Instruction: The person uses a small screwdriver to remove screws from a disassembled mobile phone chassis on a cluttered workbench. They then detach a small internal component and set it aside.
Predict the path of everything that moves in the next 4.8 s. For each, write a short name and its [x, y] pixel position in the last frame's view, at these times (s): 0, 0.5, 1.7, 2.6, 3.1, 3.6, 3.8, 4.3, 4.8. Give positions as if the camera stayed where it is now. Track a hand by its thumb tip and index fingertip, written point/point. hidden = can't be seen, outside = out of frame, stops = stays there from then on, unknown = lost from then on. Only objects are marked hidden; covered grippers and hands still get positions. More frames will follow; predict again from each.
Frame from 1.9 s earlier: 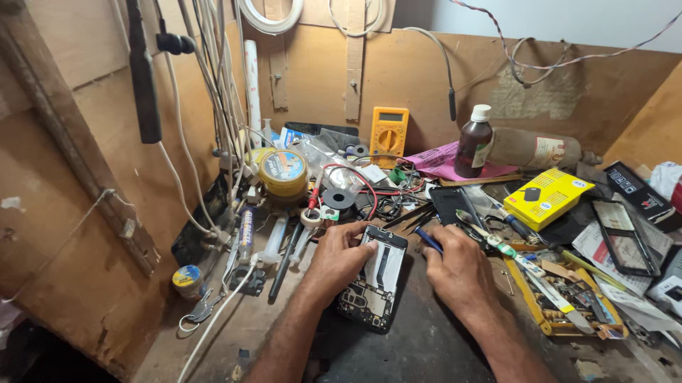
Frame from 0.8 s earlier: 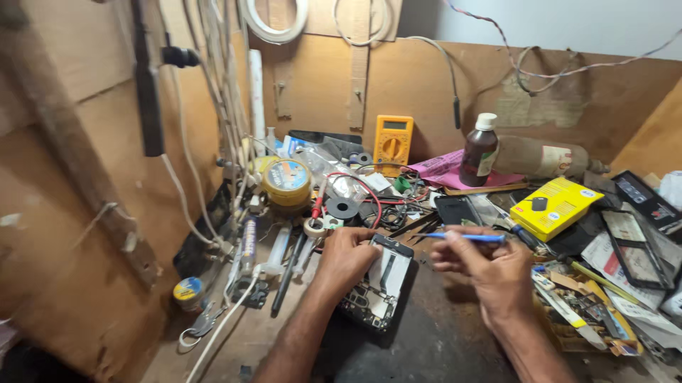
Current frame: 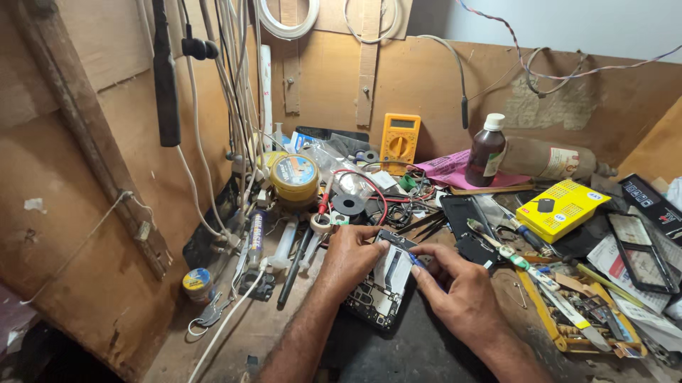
small blue screwdriver: [419, 263] [432, 251] [439, 276] [440, 273] [439, 273] [449, 255] [446, 247] [448, 270] [445, 278]
left hand: [385, 245]/[386, 232] [387, 244]/[381, 228] [385, 241]/[384, 227] [386, 239]/[393, 230] [386, 239]/[394, 229] [388, 240]/[393, 227] [384, 238]/[384, 224] [422, 272]/[379, 217] [414, 274]/[379, 233]
right hand: [414, 271]/[416, 254] [431, 259]/[428, 238] [423, 269]/[421, 256] [423, 265]/[422, 254] [422, 264]/[423, 256] [438, 248]/[440, 240] [442, 248]/[444, 239] [431, 262]/[429, 247] [423, 267]/[423, 256]

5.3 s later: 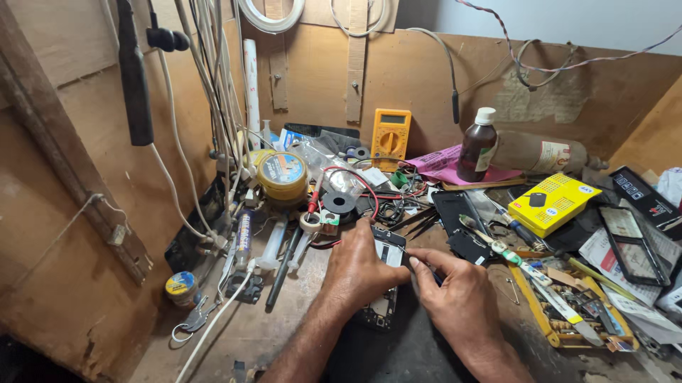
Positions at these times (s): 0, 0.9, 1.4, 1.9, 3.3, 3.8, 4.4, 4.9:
disassembled phone chassis: [384, 272] [382, 276] [381, 274] [381, 277] [377, 279] [384, 223] [395, 209] [390, 220]
small blue screwdriver: [433, 274] [430, 240] [414, 235] [441, 239] [453, 242] [474, 236] [448, 242] [439, 245]
small black phone speaker module: [389, 237] [389, 237] [381, 235] [404, 224] [424, 251] [424, 251] [424, 251] hidden
left hand: [406, 271]/[370, 228] [400, 273]/[361, 217] [402, 273]/[357, 212] [404, 274]/[357, 213] [382, 240]/[376, 222] [371, 223]/[370, 216] [389, 219]/[399, 206] [382, 227]/[392, 211]
right hand: [412, 262]/[414, 250] [426, 246]/[428, 237] [392, 244]/[401, 229] [418, 240]/[427, 230] [440, 242]/[461, 221] [463, 229]/[472, 221] [436, 232]/[445, 233] [425, 242]/[432, 240]

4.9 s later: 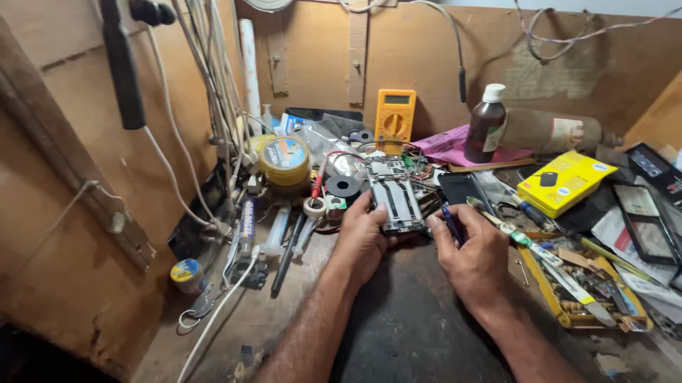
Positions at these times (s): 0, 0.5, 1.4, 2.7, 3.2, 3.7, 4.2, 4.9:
small blue screwdriver: [450, 222] [447, 216] [439, 223] [440, 228] [436, 231] [428, 238] stops
left hand: [387, 205]/[397, 188] [388, 197]/[396, 180] [394, 202]/[401, 184] [407, 230]/[409, 192] [409, 230]/[408, 195] stops
right hand: [433, 220]/[442, 218] [425, 216]/[429, 212] [419, 218]/[424, 213] [424, 225]/[427, 220] [422, 227]/[425, 222] [418, 242]/[423, 225] stops

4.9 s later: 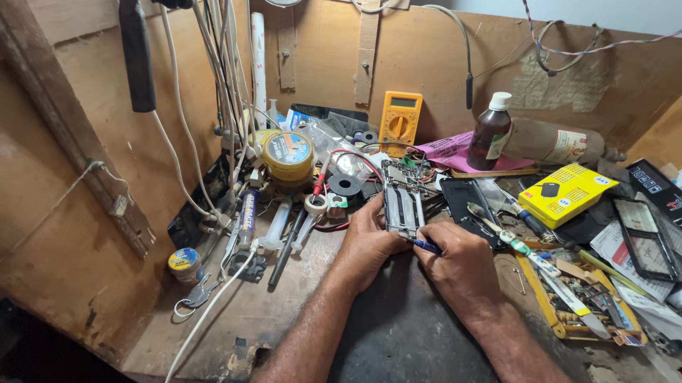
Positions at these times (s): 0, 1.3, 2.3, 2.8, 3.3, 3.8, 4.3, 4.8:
disassembled phone chassis: [403, 202] [404, 201] [396, 193] [393, 195] [388, 192] [387, 191] [390, 190] [394, 189]
small blue screwdriver: [425, 246] [429, 241] [455, 224] [460, 220] [437, 266] [436, 254] [440, 253] [445, 253]
left hand: [411, 236]/[410, 200] [411, 235]/[410, 197] [401, 230]/[398, 188] [393, 220]/[397, 190] [394, 221]/[392, 186] [392, 219]/[381, 183] [393, 215]/[387, 180] [393, 216]/[390, 187]
right hand: [415, 246]/[422, 233] [419, 241]/[425, 231] [437, 216]/[444, 215] [445, 207]/[452, 202] [458, 282]/[441, 253] [446, 262]/[443, 242] [419, 254]/[415, 232] [434, 259]/[434, 241]

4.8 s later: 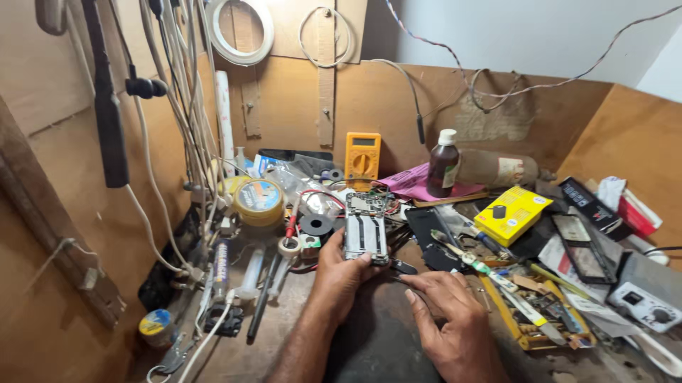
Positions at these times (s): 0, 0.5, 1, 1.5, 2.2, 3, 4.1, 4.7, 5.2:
disassembled phone chassis: [365, 229] [361, 233] [360, 228] [356, 223] [339, 215] [339, 216] [344, 213] [344, 213] [349, 216]
metal tweezers: hidden hidden hidden hidden hidden [385, 218] [420, 216] [412, 231] [407, 243]
left hand: [368, 256]/[362, 227] [365, 259]/[358, 234] [364, 254]/[363, 230] [361, 248]/[361, 226] [350, 240]/[343, 219] [349, 238]/[342, 216] [352, 239]/[338, 208] [352, 236]/[337, 207] [354, 239]/[342, 211]
right hand: [411, 297]/[409, 279] [552, 261]/[553, 252] [549, 265]/[551, 252] [521, 268]/[526, 261] [429, 251]/[429, 242] [397, 231]/[397, 228] [411, 212]/[419, 204] [408, 231]/[413, 225] [400, 241]/[400, 232]

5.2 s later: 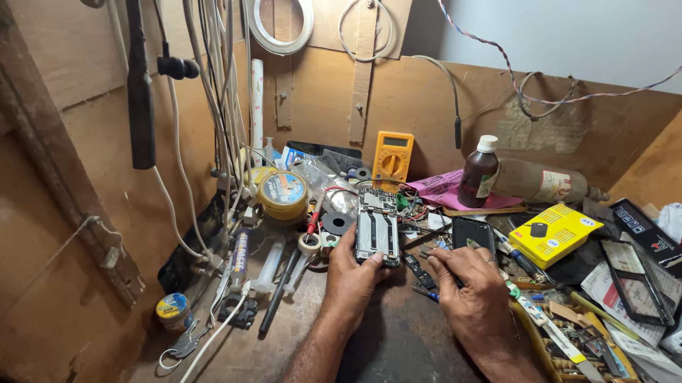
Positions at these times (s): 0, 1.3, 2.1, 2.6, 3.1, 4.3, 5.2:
disassembled phone chassis: [377, 228] [380, 228] [379, 228] [381, 229] [384, 230] [399, 230] [396, 232]
metal tweezers: [441, 266] [414, 268] [423, 270] [425, 267] [438, 260] [414, 274] [414, 274]
left hand: [381, 254]/[370, 221] [384, 255]/[371, 216] [382, 255]/[371, 220] [383, 256]/[373, 221] [382, 255]/[372, 227] [385, 253]/[388, 232] [382, 253]/[389, 234]
right hand: [433, 262]/[434, 253] [420, 274]/[418, 260] [421, 269]/[421, 260] [423, 269]/[421, 258] [431, 261]/[433, 253] [399, 277]/[407, 265] [399, 277]/[411, 263]

